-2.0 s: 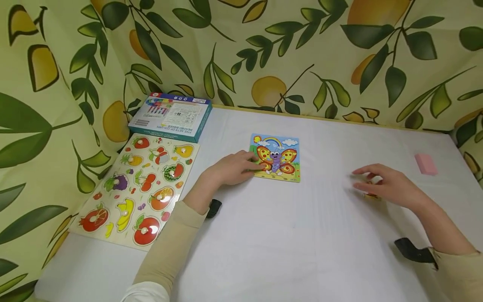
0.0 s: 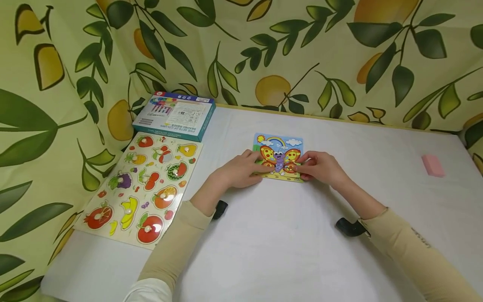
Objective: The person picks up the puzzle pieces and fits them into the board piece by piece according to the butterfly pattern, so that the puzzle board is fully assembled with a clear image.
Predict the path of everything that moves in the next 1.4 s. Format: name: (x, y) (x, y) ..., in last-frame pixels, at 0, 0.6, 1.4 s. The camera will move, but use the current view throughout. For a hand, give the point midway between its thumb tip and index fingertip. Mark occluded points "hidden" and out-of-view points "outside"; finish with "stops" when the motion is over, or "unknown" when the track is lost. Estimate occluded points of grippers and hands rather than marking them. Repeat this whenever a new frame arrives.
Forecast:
left hand: (271, 174) (277, 179) (285, 186)

